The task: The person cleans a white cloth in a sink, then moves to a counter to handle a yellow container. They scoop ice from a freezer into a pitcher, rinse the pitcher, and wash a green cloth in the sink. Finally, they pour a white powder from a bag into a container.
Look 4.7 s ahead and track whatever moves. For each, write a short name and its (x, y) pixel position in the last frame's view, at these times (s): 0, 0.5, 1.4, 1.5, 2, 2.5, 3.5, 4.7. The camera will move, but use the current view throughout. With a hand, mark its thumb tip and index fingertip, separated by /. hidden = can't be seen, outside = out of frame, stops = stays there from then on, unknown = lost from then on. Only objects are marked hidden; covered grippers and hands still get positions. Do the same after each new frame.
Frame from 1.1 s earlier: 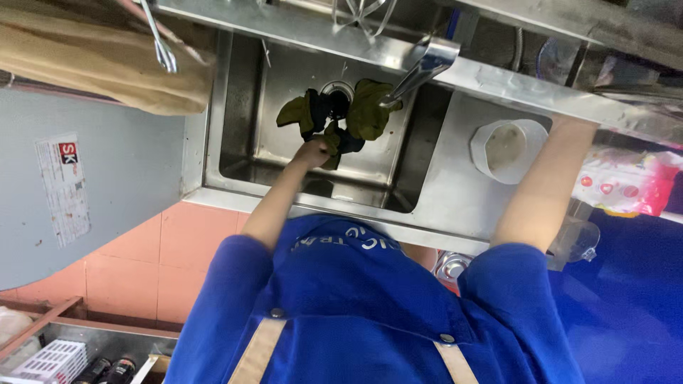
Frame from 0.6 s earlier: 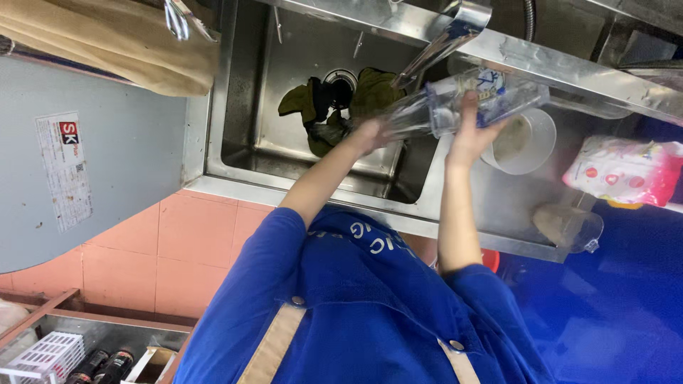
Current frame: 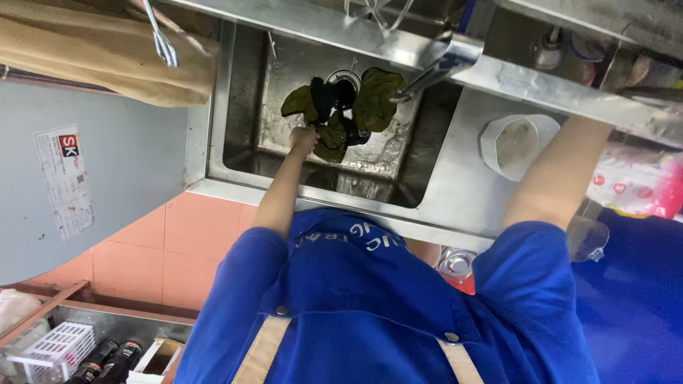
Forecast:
clear plastic container with blue clips: (544, 51) (529, 64) (505, 119) (504, 119) (556, 61) stops
pink and white powder bag: (634, 183) (634, 183) (634, 183) (634, 183) (636, 178) (610, 181) (396, 161) (390, 148)
left hand: (319, 122)/(322, 133) (333, 138)/(331, 141) (404, 108)/(407, 110) (403, 108)/(403, 109) (356, 125)/(362, 126) (352, 137)/(358, 135) (391, 181)/(394, 160) (373, 160)/(382, 151)
right hand: (623, 28)/(622, 39) (592, 25)/(570, 27) (517, 108)/(596, 121) (518, 110)/(600, 130) (669, 157)/outside (653, 211)/(653, 215) (380, 140)/(382, 136) (356, 113)/(362, 110)

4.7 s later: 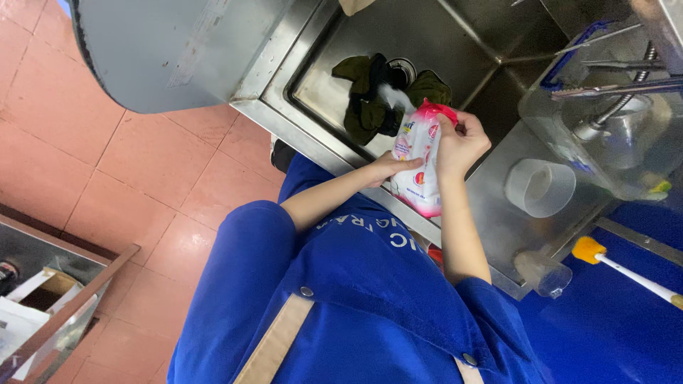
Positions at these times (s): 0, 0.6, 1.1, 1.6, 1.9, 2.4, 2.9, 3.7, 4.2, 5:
pink and white powder bag: (423, 158) (440, 176) (444, 187) (436, 198) (481, 246) (604, 287) (627, 252) hidden hidden hidden
left hand: (420, 163)/(422, 158) (433, 185)/(433, 169) (431, 198)/(431, 185) (416, 213)/(415, 188) (433, 242)/(461, 198) (397, 186)/(398, 147) (403, 163)/(396, 144) (369, 139)/(362, 146) (373, 170)/(351, 173) (285, 288)/(281, 284)
right hand: (444, 115)/(451, 114) (474, 152)/(480, 152) (468, 165)/(473, 166) (462, 208)/(470, 212) (489, 273)/(493, 284) (602, 294)/(601, 303) (621, 265)/(622, 274) (389, 220)/(387, 221) (281, 271)/(276, 264) (263, 327)/(272, 337)

